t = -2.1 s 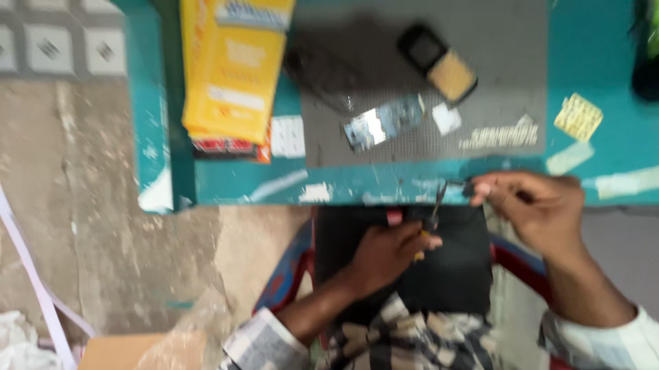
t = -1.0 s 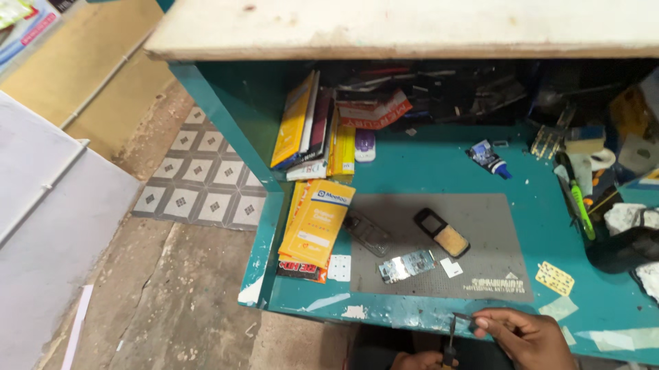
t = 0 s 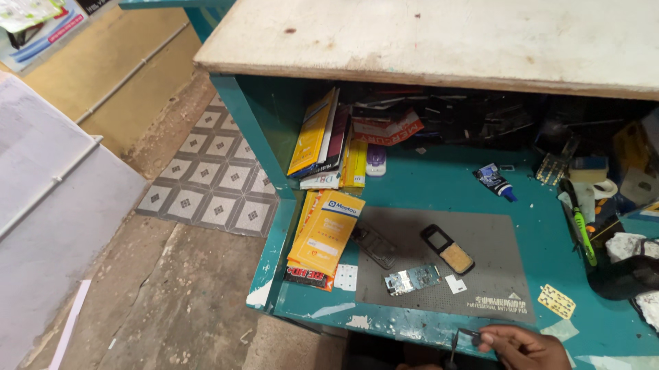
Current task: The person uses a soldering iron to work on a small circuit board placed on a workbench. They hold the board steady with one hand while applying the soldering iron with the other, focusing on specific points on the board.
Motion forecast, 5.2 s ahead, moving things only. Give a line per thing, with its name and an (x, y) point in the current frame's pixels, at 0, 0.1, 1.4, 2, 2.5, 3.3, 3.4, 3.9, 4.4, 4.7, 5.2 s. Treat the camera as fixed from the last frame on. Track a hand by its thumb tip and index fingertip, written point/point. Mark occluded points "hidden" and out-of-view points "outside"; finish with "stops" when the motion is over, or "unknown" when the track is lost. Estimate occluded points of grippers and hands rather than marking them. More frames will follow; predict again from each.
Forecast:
yellow-handled soldering iron: (451, 364) (451, 361) (439, 347) (439, 344) stops
thin metal scraping blade: (471, 333) (469, 330) (459, 312) (459, 311) (459, 305) (458, 299) (450, 305) (456, 311) (453, 308) (454, 301) (453, 295)
left hand: outside/(469, 366) (470, 369)/(470, 364) (439, 359)/(439, 359) (441, 359)/(441, 354) (441, 360)/(440, 355) (440, 364)/(430, 358) (441, 367)/(430, 357) outside/(427, 356) (444, 369)/(422, 356) (433, 353)/(434, 352) (423, 357)/(432, 350)
right hand: (480, 327)/(477, 326) (481, 323)/(481, 322) (480, 312)/(474, 306) (478, 311)/(473, 307) (465, 309)/(467, 300) (464, 304)/(465, 296) (463, 308)/(464, 298) (463, 312)/(465, 303) (465, 314)/(466, 305) (461, 309)/(462, 301) (462, 307)/(462, 299)

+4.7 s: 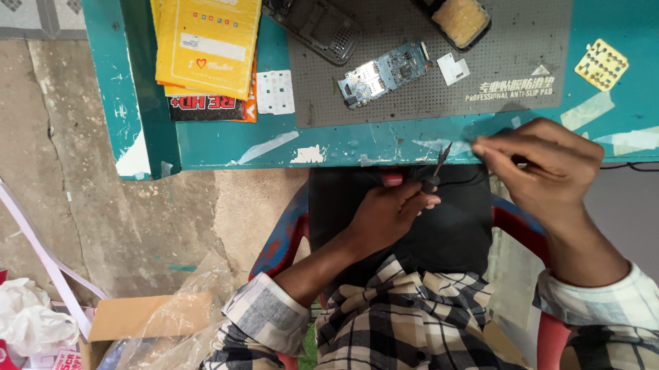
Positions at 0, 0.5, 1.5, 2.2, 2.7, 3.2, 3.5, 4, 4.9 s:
thin metal scraping blade: (471, 143) (468, 131) (467, 145) (465, 130) (469, 126) (470, 140) (468, 149) (468, 148) (461, 144)
left hand: (430, 199)/(429, 193) (414, 199)/(426, 190) (420, 191)/(434, 183) (435, 208)/(412, 186) (440, 212)/(414, 180) (437, 208)/(412, 189) (438, 210)/(412, 189) (437, 209)/(409, 191) (413, 191)/(428, 181)

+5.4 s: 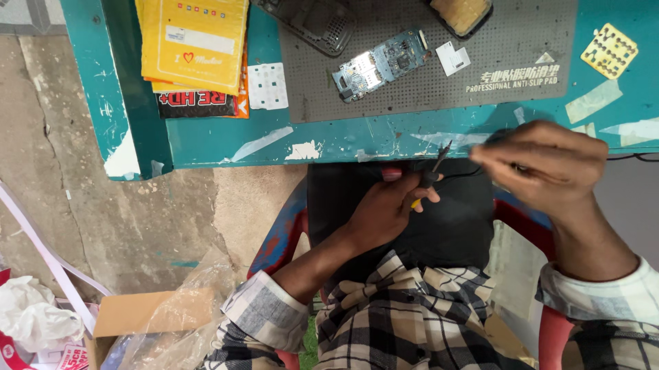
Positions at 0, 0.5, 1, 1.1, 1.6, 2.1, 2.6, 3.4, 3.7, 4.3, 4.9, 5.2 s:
thin metal scraping blade: (465, 153) (465, 156) (468, 146) (473, 130) (468, 142) (460, 155) (460, 157) (459, 153) (466, 142) (470, 140) (469, 146) (477, 132)
left hand: (419, 193)/(435, 177) (421, 184)/(431, 183) (420, 183)/(430, 184) (421, 184)/(429, 183) (434, 195)/(414, 181) (438, 199)/(413, 179) (430, 194)/(420, 176) (417, 187)/(420, 173) (430, 191)/(420, 175) (436, 195)/(413, 175) (440, 203)/(410, 182) (439, 201)/(412, 178)

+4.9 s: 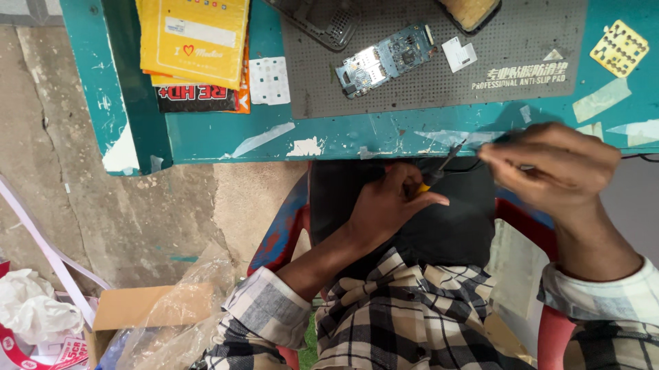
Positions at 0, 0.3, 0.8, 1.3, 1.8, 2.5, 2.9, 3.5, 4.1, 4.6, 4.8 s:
yellow-handled soldering iron: (433, 177) (433, 177) (433, 175) (434, 174) (439, 175) (435, 174) (435, 172) (430, 169) (430, 181) (430, 192) (430, 189)
thin metal scraping blade: (475, 149) (482, 136) (481, 138) (481, 142) (483, 145) (481, 152) (489, 143) (473, 157) (568, 98) hidden hidden
left hand: (444, 205)/(414, 183) (442, 203)/(415, 180) (424, 189)/(429, 172) (414, 192)/(434, 165) (438, 195)/(424, 180) (445, 197)/(416, 179) (438, 190)/(419, 176) (411, 183)/(428, 165) (422, 191)/(436, 189) (426, 204)/(436, 198) (425, 203)/(434, 198)
right hand: (490, 152)/(496, 144) (489, 153)/(494, 145) (491, 147)/(496, 144) (488, 153)/(494, 148) (491, 154)/(499, 150) (499, 151)/(505, 146) (498, 153)/(503, 149) (494, 155)/(501, 147) (589, 110)/(597, 104) outside outside

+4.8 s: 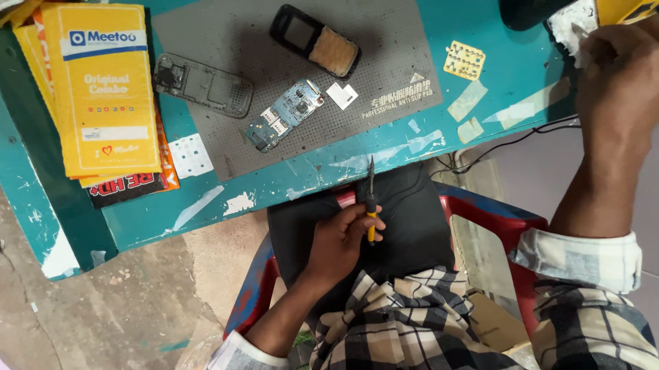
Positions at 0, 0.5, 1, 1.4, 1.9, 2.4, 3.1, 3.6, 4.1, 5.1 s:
yellow-handled soldering iron: (371, 203) (374, 212) (373, 212) (364, 213) (409, 138) (399, 143) (382, 142) stops
small phone circuit board: (285, 115) (285, 115) (285, 115) (285, 115) (289, 109) (307, 112) (305, 110) (299, 107) stops
left hand: (369, 218)/(378, 210) (373, 227)/(382, 218) (370, 231)/(377, 222) (369, 244)/(366, 221) (304, 141)/(264, 85) (312, 128)/(286, 81) (302, 128)/(273, 82) (299, 127)/(261, 80) (296, 135)/(256, 74) (294, 134)/(260, 80)
right hand: (602, 66)/(595, 51) (608, 35)/(592, 34) (460, 187)/(453, 185) (374, 221)/(356, 219) (410, 152)/(408, 142) (405, 154)/(405, 147) (389, 156)/(390, 143) stops

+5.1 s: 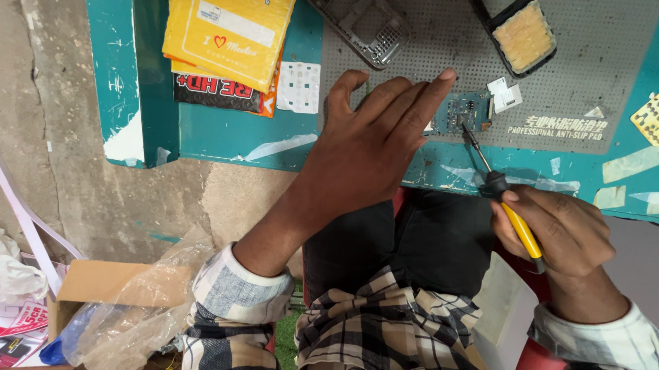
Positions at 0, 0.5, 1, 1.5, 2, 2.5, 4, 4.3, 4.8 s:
left hand: (424, 141)/(444, 75) (418, 129)/(438, 78) (420, 127)/(439, 78) (423, 132)/(440, 80) (420, 133)/(438, 81) (427, 135)/(445, 78) (425, 134)/(442, 80) (426, 135)/(442, 85) (423, 139)/(440, 86)

